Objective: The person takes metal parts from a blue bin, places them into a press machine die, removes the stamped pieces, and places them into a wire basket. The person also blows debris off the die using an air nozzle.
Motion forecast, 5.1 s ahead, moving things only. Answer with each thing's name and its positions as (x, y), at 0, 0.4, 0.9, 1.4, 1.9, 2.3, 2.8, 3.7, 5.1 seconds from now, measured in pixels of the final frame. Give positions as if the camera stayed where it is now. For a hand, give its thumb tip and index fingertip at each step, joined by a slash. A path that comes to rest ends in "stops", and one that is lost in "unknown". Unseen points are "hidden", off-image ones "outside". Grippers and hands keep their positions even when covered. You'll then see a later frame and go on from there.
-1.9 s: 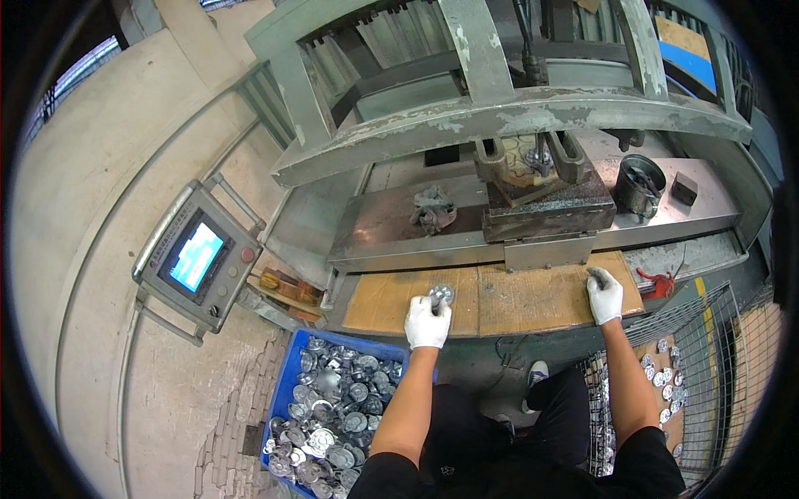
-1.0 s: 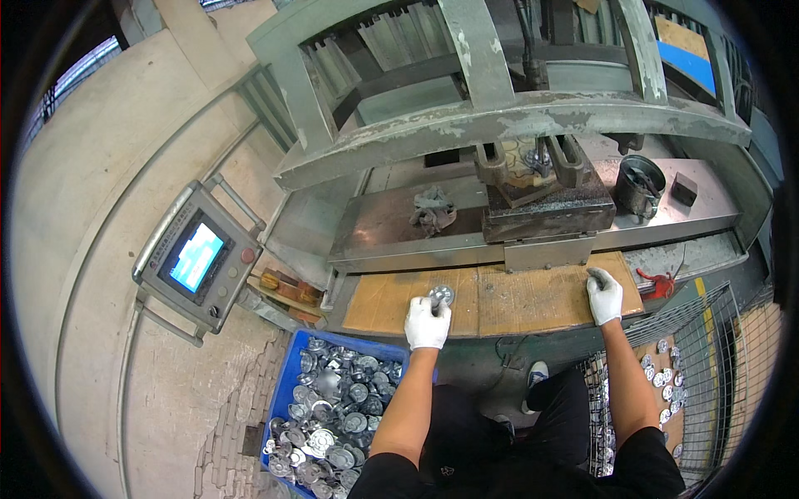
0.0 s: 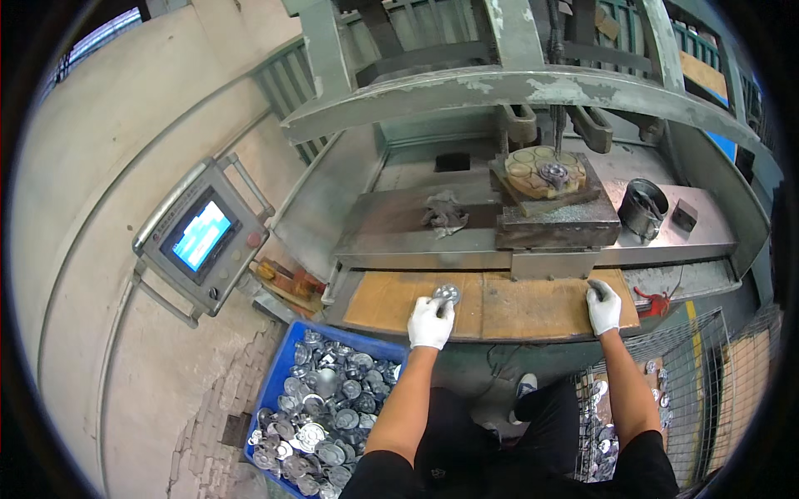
round metal part: (554, 175) (554, 175) (511, 175) (512, 176) (633, 382) hidden hidden hidden hidden
round metal part: (446, 296) (447, 296) (446, 296) (446, 295) (472, 283) (513, 178) stops
left hand: (449, 304)/(444, 303) (450, 304)/(445, 303) (452, 306)/(447, 304) (449, 305)/(443, 303) (467, 300)/(463, 294) (513, 193)/(506, 189) (516, 181)/(506, 180) (354, 357)/(348, 350) (362, 379)/(359, 373)
right hand: (591, 290)/(590, 282) (555, 251)/(555, 241) (509, 185)/(517, 181) (522, 183)/(530, 180) (635, 391)/(639, 390) (612, 454)/(618, 451) (623, 349)/(627, 333) (593, 286)/(594, 276) (588, 291)/(588, 283)

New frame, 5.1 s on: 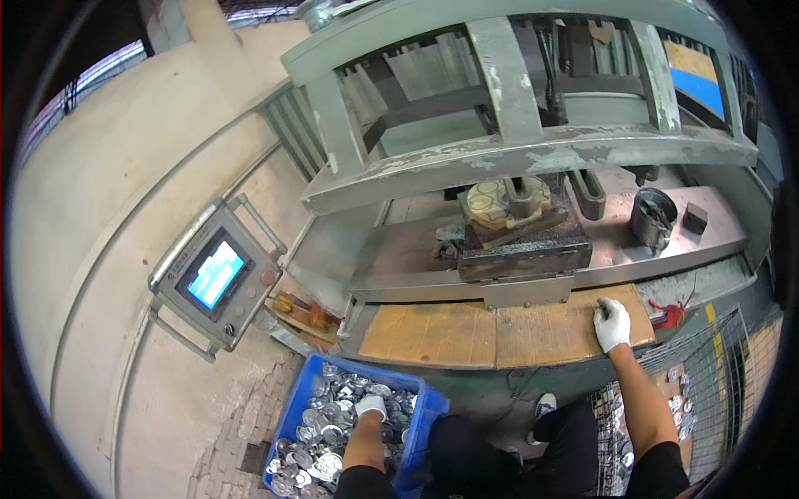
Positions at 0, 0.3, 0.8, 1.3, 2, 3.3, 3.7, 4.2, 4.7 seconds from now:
round metal part: hidden hidden (388, 367) (457, 329) (459, 330) (459, 322) stops
left hand: (381, 409)/(378, 404) (376, 402)/(374, 393) (381, 368)/(376, 353) (449, 339)/(453, 324) (460, 333)/(448, 332) (452, 322)/(450, 321) stops

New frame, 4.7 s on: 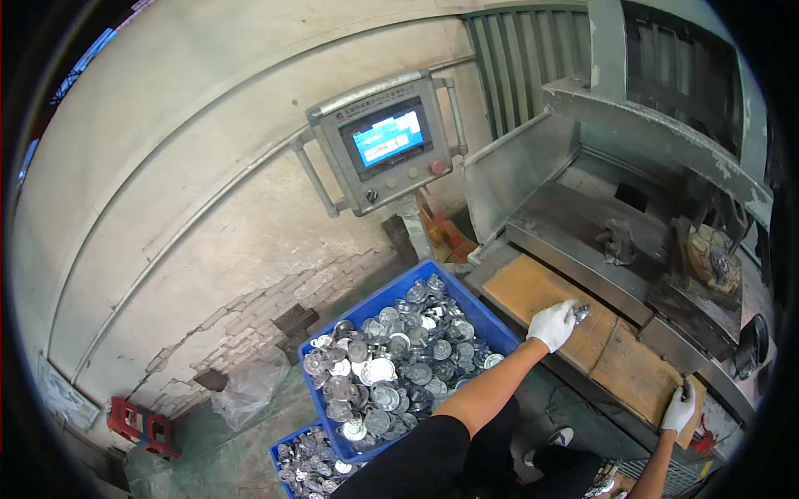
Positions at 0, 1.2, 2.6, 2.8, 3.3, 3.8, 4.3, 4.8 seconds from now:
round metal part: (719, 263) (719, 263) (719, 263) (719, 263) (719, 263) (719, 263) (701, 239) (682, 450)
left hand: (572, 311)/(572, 302) (568, 312)/(567, 305) (567, 318)/(568, 310) (568, 317)/(569, 310) (582, 315)/(571, 315) (579, 334)/(574, 324) (573, 329)/(568, 324) (578, 327)/(577, 319)
right hand: (682, 388)/(686, 381) (676, 389)/(681, 382) (680, 390)/(684, 382) (680, 389)/(685, 381) (682, 390)/(685, 383) (685, 340)/(690, 326) (685, 246)/(691, 243) (655, 470)/(660, 467)

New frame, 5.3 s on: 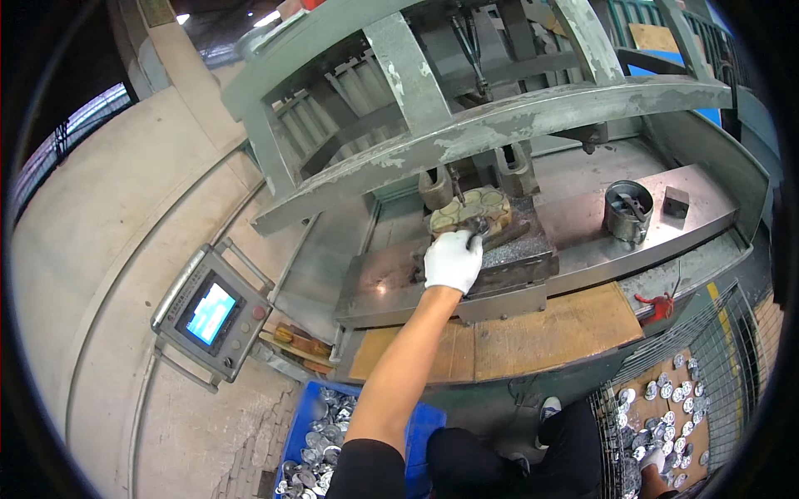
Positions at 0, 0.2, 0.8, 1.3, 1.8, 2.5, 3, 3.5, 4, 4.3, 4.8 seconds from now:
handful of round metal parts: hidden hidden hidden hidden hidden hidden hidden hidden (338, 456) (320, 444) (312, 435)
left hand: (477, 237)/(468, 235) (482, 229)/(473, 231) (477, 231)/(469, 225) (345, 394)/(336, 385) (351, 465)/(331, 457) (358, 461)/(340, 456) (358, 468)/(347, 464) (357, 468)/(342, 467) (354, 462)/(339, 462) (339, 447)/(327, 446) (311, 429)/(317, 429)
right hand: (646, 454)/(652, 451) (646, 429)/(651, 421) (590, 331)/(586, 318) (577, 317)/(575, 307) (585, 308)/(583, 298) (583, 311)/(581, 301) (580, 316)/(579, 306) (578, 318)/(576, 310) (577, 320)/(574, 311) (579, 318)/(576, 311) (582, 316)/(580, 308)

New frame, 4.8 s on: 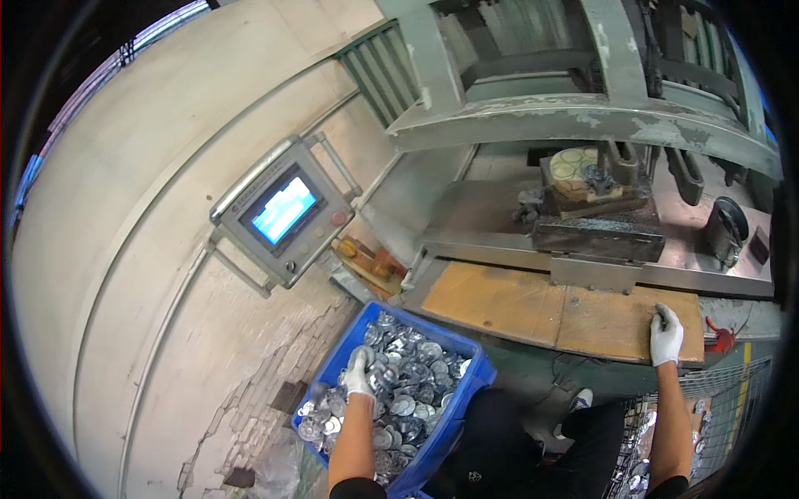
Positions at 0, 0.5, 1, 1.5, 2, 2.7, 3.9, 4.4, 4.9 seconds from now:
handful of round metal parts: (365, 361) (365, 313) (411, 290) (532, 292) (509, 297) stops
round metal part: hidden hidden hidden hidden (504, 264) (459, 253) (547, 307) (554, 301) (550, 301)
left hand: (361, 352)/(366, 352) (368, 305)/(370, 305) (413, 276)/(414, 275) (539, 296)/(524, 292) (512, 268)/(500, 264) (465, 251)/(457, 257) (547, 312)/(536, 309) stops

